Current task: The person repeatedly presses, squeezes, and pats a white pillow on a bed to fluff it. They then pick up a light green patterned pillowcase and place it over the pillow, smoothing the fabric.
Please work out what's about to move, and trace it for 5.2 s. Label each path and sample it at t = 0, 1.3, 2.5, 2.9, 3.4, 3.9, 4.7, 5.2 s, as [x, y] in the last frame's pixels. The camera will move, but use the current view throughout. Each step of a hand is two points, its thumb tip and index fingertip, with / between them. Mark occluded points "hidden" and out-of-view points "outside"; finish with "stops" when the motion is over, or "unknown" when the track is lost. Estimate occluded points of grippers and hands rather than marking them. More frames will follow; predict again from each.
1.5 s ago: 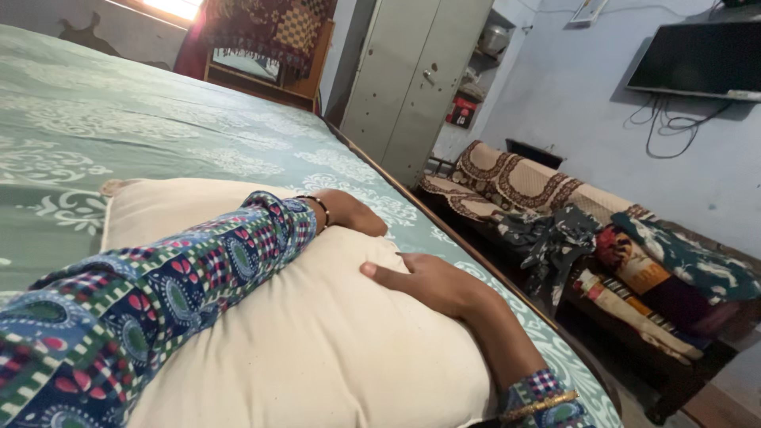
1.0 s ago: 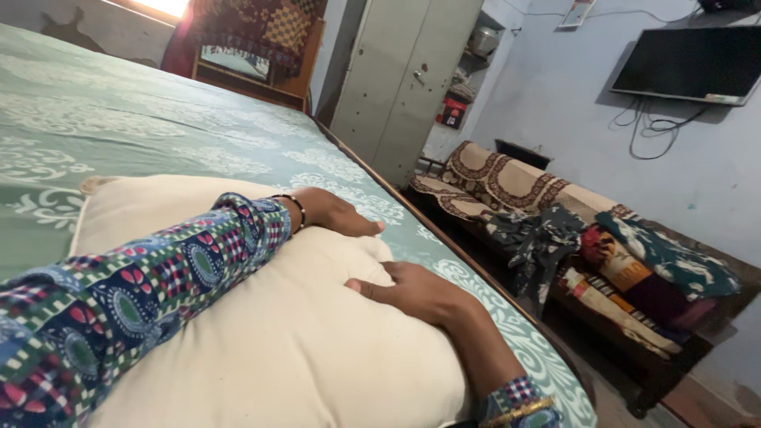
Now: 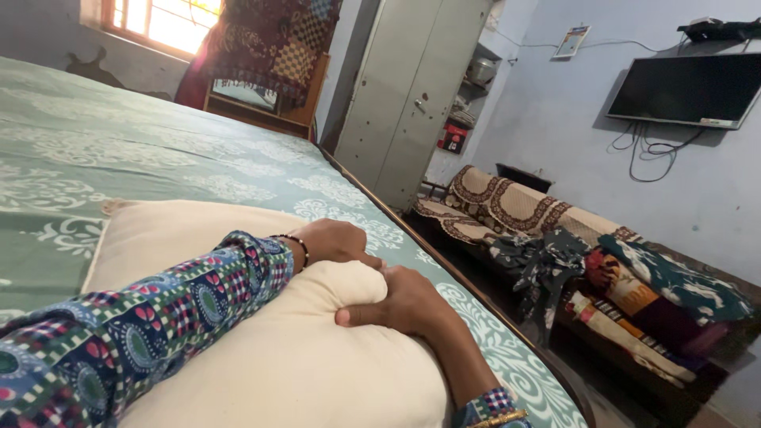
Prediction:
white pillow: [268, 321] [289, 306] [294, 344] [317, 332] [295, 342] [341, 318] [298, 294] [292, 271]
left hand: [382, 267]/[347, 264] [377, 275]/[390, 245] outside/[292, 289] [252, 408]/[270, 345] [232, 394]/[295, 286] [239, 354]/[263, 323] [261, 376]/[329, 265] [293, 338]/[306, 303]
right hand: [341, 327]/[366, 281] [400, 316]/[416, 285] [360, 391]/[382, 301] [278, 405]/[316, 330] [319, 382]/[347, 301] [266, 376]/[291, 326] [332, 408]/[368, 281] [326, 342]/[361, 309]

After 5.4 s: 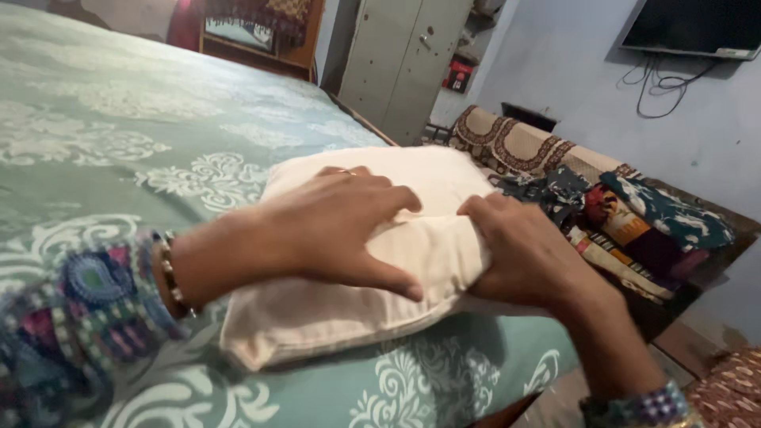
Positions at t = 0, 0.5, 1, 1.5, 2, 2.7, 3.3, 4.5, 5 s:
white pillow: [369, 232] [390, 227] [393, 202] [370, 216] [355, 193] [337, 194] [370, 225] [364, 240] [369, 218]
left hand: [406, 293]/[404, 214] [356, 306]/[372, 227] [422, 286]/[408, 216] [345, 309]/[389, 195] [352, 246]/[360, 221] [306, 223]/[309, 187] [328, 247]/[358, 157] [289, 280]/[343, 196] [341, 194]/[323, 172]
right hand: [454, 284]/[466, 222] [377, 304]/[403, 224] [447, 263]/[435, 207] [380, 311]/[409, 208] [413, 257]/[418, 216] [330, 224]/[342, 184] [451, 264]/[430, 194] [380, 290]/[381, 202] [356, 176]/[353, 164]

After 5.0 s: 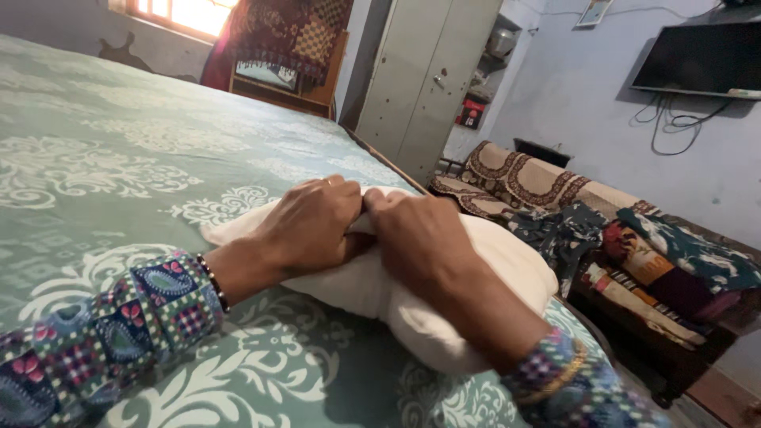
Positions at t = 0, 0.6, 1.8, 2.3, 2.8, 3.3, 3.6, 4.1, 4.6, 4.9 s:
white pillow: [398, 262] [386, 279] [402, 256] [388, 277] [375, 283] [368, 273] [359, 280] [387, 280] [523, 94] [422, 273]
left hand: [372, 238]/[356, 216] [343, 202]/[381, 169] [395, 305]/[385, 216] [413, 283]/[406, 236] [401, 229]/[397, 195] [389, 222]/[382, 192] [349, 205]/[325, 179] [316, 194]/[322, 216] [319, 57]/[339, 62] [370, 241]/[356, 220]
right hand: [388, 221]/[385, 209] [392, 318]/[393, 227] [433, 308]/[432, 225] [411, 244]/[408, 212] [420, 297]/[421, 251] [409, 221]/[412, 194] [418, 251]/[443, 221] [477, 234]/[477, 248] [602, 204]/[609, 190] [514, 228]/[496, 226]

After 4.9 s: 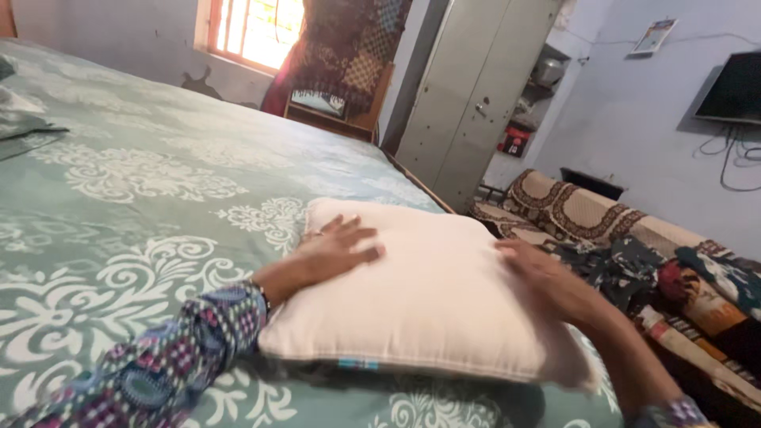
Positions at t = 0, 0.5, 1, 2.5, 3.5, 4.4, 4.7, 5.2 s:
white pillow: [422, 291] [407, 289] [402, 288] [388, 305] [389, 296] [393, 294] [406, 301] [405, 301]
left hand: [373, 258]/[364, 238] [428, 229]/[411, 200] [409, 264]/[407, 240] [383, 236]/[354, 219] [404, 260]/[388, 235] [396, 237]/[380, 221] [413, 269]/[410, 252] [411, 269]/[407, 250]
right hand: [512, 253]/[499, 251] [411, 303]/[422, 262] [419, 236]/[436, 219] [428, 289]/[465, 264] [415, 306]/[421, 267] [452, 258]/[453, 246] [445, 258]/[444, 244] [428, 253]/[432, 237]

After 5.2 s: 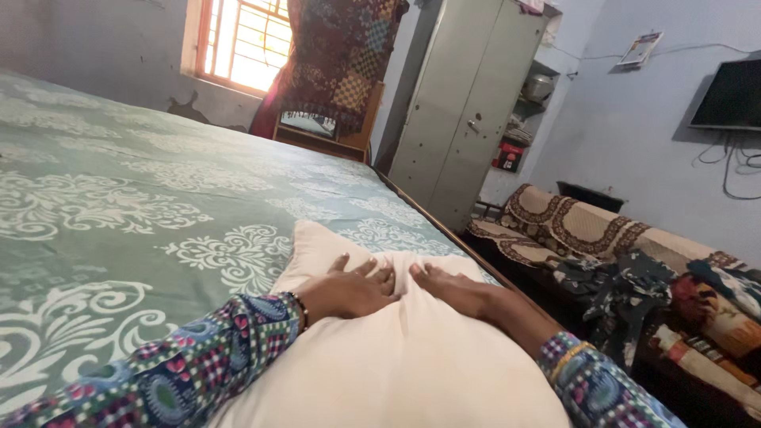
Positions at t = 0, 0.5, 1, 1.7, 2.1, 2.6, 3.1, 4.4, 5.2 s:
white pillow: [392, 339] [379, 331] [378, 324] [382, 335] [379, 325] [369, 347] [363, 334] [395, 338] [379, 325]
left hand: [398, 303]/[394, 279] [386, 304]/[384, 284] [349, 232]/[331, 237] [388, 272]/[380, 257] [367, 234]/[345, 207] [375, 330]/[360, 279] [384, 335]/[377, 287] [418, 339]/[413, 282] [462, 276]/[415, 235]
right hand: [417, 283]/[422, 263] [400, 303]/[406, 283] [433, 252]/[437, 260] [424, 270]/[424, 278] [424, 248]/[445, 246] [430, 364]/[437, 298] [408, 331]/[409, 281] [457, 399]/[467, 335] [453, 296]/[457, 261]

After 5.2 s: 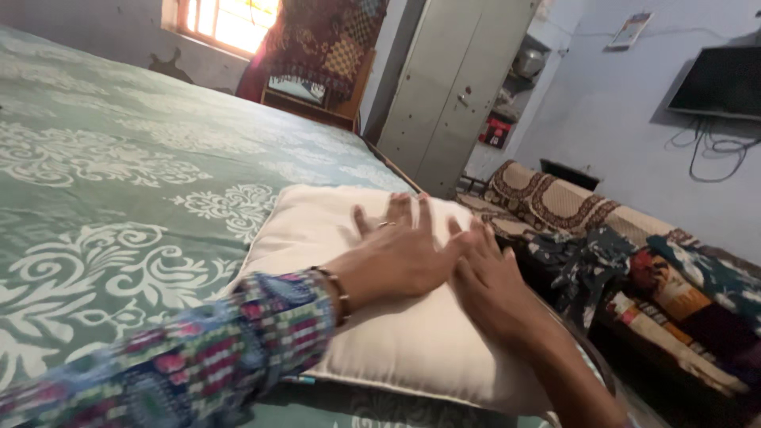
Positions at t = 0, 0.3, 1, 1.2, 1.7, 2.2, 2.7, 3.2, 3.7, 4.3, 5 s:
white pillow: [380, 285] [370, 292] [378, 301] [382, 291] [380, 299] [394, 311] [378, 299] [371, 293] [386, 308] [419, 269] [365, 280]
left hand: [463, 238]/[416, 200] [442, 252]/[405, 220] [352, 258]/[335, 219] [357, 221]/[341, 203] [414, 231]/[414, 225] [347, 203]/[318, 208] [400, 268]/[390, 225] [318, 238]/[292, 199] [379, 324]/[373, 260] [254, 322]/[311, 207] [327, 90]/[276, 38]
right hand: [452, 258]/[456, 226] [387, 284]/[399, 230] [454, 291]/[476, 262] [456, 243]/[463, 229] [411, 231]/[416, 228] [459, 244]/[464, 258] [424, 274]/[439, 239] [484, 279]/[516, 260] [437, 340]/[449, 281] [543, 340]/[554, 280] [498, 168]/[493, 170]

